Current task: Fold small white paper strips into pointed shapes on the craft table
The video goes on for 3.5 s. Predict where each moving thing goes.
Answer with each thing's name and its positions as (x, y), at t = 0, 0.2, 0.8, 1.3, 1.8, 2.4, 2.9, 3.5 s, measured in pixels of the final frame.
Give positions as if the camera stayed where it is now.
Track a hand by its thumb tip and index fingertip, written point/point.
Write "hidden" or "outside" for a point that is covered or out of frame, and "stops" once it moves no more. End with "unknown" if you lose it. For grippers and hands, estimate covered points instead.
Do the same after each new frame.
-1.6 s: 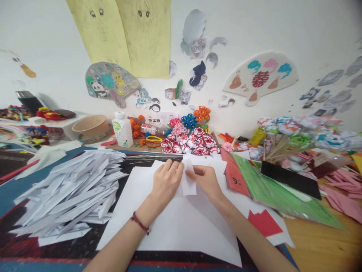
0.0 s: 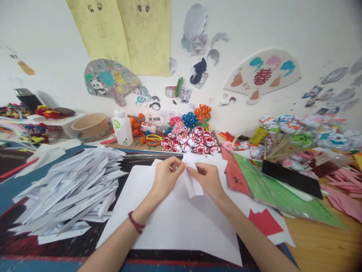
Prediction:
small white paper strip: (192, 178) (193, 178) (193, 178) (191, 178) (197, 176) (202, 170) (193, 179) (196, 159)
left hand: (185, 164)/(184, 168) (185, 164)/(185, 168) (183, 162)/(184, 166) (183, 165)/(185, 170) (186, 167)/(185, 172) (183, 164)/(184, 170) (185, 162)/(182, 166) (182, 159)/(181, 162)
right hand: (189, 168)/(201, 177) (190, 168)/(202, 176) (189, 169)/(198, 177) (189, 168)/(200, 175) (193, 165)/(202, 174) (199, 160)/(202, 166) (191, 167)/(197, 176) (190, 171)/(184, 169)

